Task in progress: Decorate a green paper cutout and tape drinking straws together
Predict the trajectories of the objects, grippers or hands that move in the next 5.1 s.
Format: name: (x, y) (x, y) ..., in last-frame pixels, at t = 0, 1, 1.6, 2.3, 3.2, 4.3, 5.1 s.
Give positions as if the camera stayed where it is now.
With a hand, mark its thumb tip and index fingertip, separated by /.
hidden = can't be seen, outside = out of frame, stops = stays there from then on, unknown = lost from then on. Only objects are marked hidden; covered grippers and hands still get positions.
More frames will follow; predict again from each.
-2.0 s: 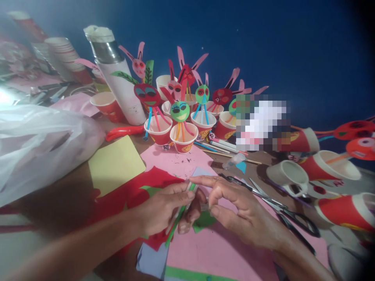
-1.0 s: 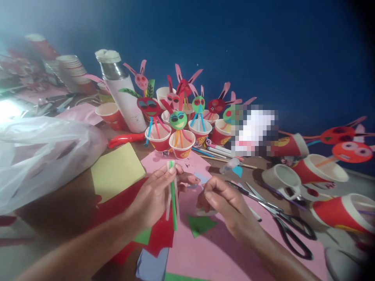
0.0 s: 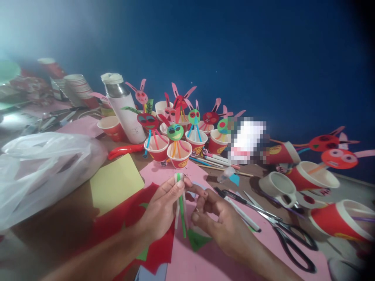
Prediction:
bundle of green and white drinking straws: (182, 205) (177, 204) (178, 206) (194, 210) (183, 191) (181, 208) (188, 221)
roll of clear tape: (199, 228) (196, 208) (198, 217) (198, 228) (196, 211) hidden hidden
left hand: (187, 183)/(190, 186) (183, 178)/(186, 181) (191, 187)/(196, 196) (203, 213)/(196, 226) (196, 189)/(194, 200) (191, 187)/(194, 189) (204, 203)/(208, 210)
right hand: (193, 212)/(199, 213) (207, 205)/(207, 211) (210, 209)/(212, 220) (212, 211)/(216, 223) (195, 200)/(197, 199) (208, 186)/(209, 194) (205, 193)/(209, 194)

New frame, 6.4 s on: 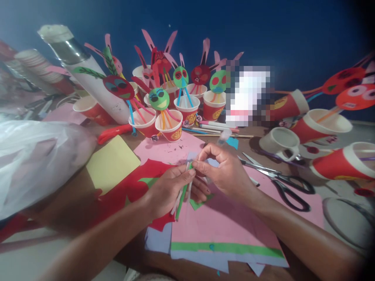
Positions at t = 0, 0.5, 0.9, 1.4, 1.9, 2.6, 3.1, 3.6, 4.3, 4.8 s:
bundle of green and white drinking straws: (183, 190) (183, 191) (180, 186) (184, 167) (183, 168) (183, 167) (184, 168) (185, 167) (184, 168) (186, 173)
roll of clear tape: hidden hidden (203, 165) (215, 177) (212, 181) (211, 182) (210, 183) (210, 184) (212, 187) (211, 183)
left hand: (199, 170)/(203, 182) (197, 170)/(202, 180) (194, 166)/(196, 176) (193, 167)/(192, 179) (192, 168)/(195, 177) (192, 167)/(193, 177) (193, 170)/(199, 174) (193, 167)/(195, 175) (193, 171)/(188, 180) (186, 187)/(184, 183)
right hand: (196, 161)/(203, 165) (195, 161)/(202, 166) (202, 150)/(203, 154) (203, 154)/(205, 161) (198, 168)/(202, 174) (200, 160)/(204, 168) (198, 165)/(202, 172) (197, 163)/(204, 172) (194, 167)/(203, 175) (193, 174)/(200, 184)

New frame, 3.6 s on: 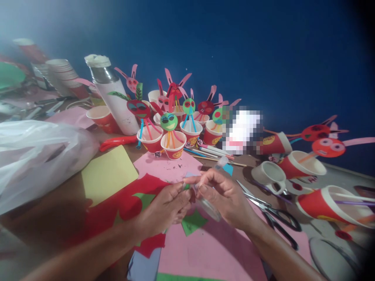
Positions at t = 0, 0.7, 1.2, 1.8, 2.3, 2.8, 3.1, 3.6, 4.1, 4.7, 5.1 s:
bundle of green and white drinking straws: (186, 188) (185, 189) (186, 194) (188, 194) (191, 191) (190, 190) (190, 188) (188, 191) (183, 196) (177, 201) (177, 201)
roll of clear tape: (209, 208) (210, 212) (209, 208) (210, 203) (211, 204) (207, 217) (206, 216) (198, 212) (197, 210) (190, 208) (191, 211)
left hand: (195, 189)/(194, 197) (193, 193)/(187, 201) (184, 208)/(184, 204) (189, 201)/(188, 206) (188, 193)/(184, 205) unknown
right hand: (199, 186)/(204, 196) (196, 190)/(203, 199) (193, 196)/(199, 207) (195, 194)/(201, 207) (196, 194)/(200, 206) (193, 191)/(198, 200) (195, 193)/(197, 197) (193, 191)/(194, 195) (194, 191)/(190, 190) (189, 194)/(186, 197) (189, 193)/(185, 194)

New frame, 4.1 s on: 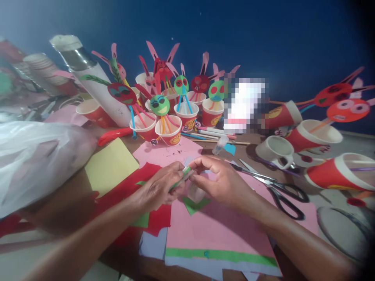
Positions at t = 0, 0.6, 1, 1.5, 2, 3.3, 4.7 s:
bundle of green and white drinking straws: (180, 180) (175, 186) (175, 186) (173, 188) (167, 195) (164, 196) (155, 225)
roll of clear tape: (196, 192) (188, 190) (189, 193) (189, 192) (185, 191) (182, 173) (172, 189)
left hand: (184, 170)/(180, 182) (179, 173)/(179, 187) (180, 173)/(181, 187) (179, 178)/(177, 195) (181, 179)/(181, 195) (176, 177)/(180, 197) (173, 209)/(182, 227)
right hand: (192, 174)/(188, 173) (186, 178)/(183, 181) (187, 177)/(182, 178) (187, 180)/(181, 175) (187, 182)/(179, 177) (188, 181)/(181, 175) (182, 202)/(177, 202)

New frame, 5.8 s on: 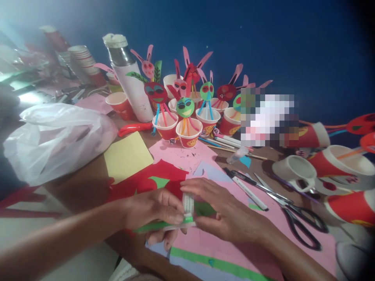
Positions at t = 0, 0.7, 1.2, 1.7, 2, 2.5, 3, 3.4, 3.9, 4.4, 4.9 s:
bundle of green and white drinking straws: (167, 226) (161, 228) (169, 225) (175, 219) (172, 215) (165, 219) (185, 197) (195, 187) (185, 175) (191, 169) (193, 174)
roll of clear tape: (188, 204) (186, 207) (185, 210) (189, 222) (191, 222) (191, 220) (204, 209) (210, 209) (203, 170) (209, 175) (207, 178)
left hand: (184, 219)/(184, 236) (181, 218)/(178, 239) (186, 219)/(173, 235) (190, 217)/(174, 228) (189, 213)/(178, 225) (186, 208)/(181, 226) (189, 188)/(192, 196) (198, 189)/(199, 195) (195, 166)/(191, 177) (195, 167)/(192, 175) (197, 173)/(193, 182)
right hand: (193, 220)/(180, 192) (190, 217)/(184, 216) (196, 220)/(187, 220) (189, 226)/(185, 215) (195, 224)/(188, 211) (193, 211)/(188, 209) (200, 193)/(199, 198) (203, 187)/(202, 187) (206, 174)/(206, 168) (210, 179)/(203, 164) (208, 182)/(199, 174)

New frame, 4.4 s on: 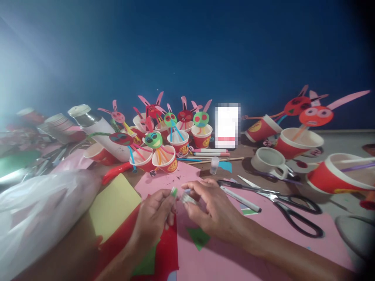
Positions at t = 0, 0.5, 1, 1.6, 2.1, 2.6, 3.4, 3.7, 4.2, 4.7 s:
bundle of green and white drinking straws: (172, 198) (177, 203) (175, 205) (172, 209) (175, 213) (169, 224) (172, 235) (174, 222) (172, 206) (174, 203)
roll of clear tape: (189, 199) (191, 202) (188, 204) (191, 214) (191, 217) (190, 217) (189, 222) (186, 216) (182, 206) (180, 210)
left hand: (174, 195)/(175, 205) (179, 200)/(179, 211) (179, 200)/(176, 213) (177, 198)/(178, 208) (180, 201)/(181, 213) (179, 204)/(177, 206) (180, 221)/(186, 220) (181, 224)/(182, 221) (176, 206)/(181, 203) (175, 203)/(179, 207)
right hand: (189, 204)/(181, 190) (192, 206)/(183, 201) (185, 204)/(182, 207) (188, 201)/(182, 206) (189, 205)/(186, 208) (188, 206)/(187, 210) (186, 224)/(186, 230) (188, 218)/(191, 226) (182, 214)/(177, 197) (183, 218)/(176, 200)

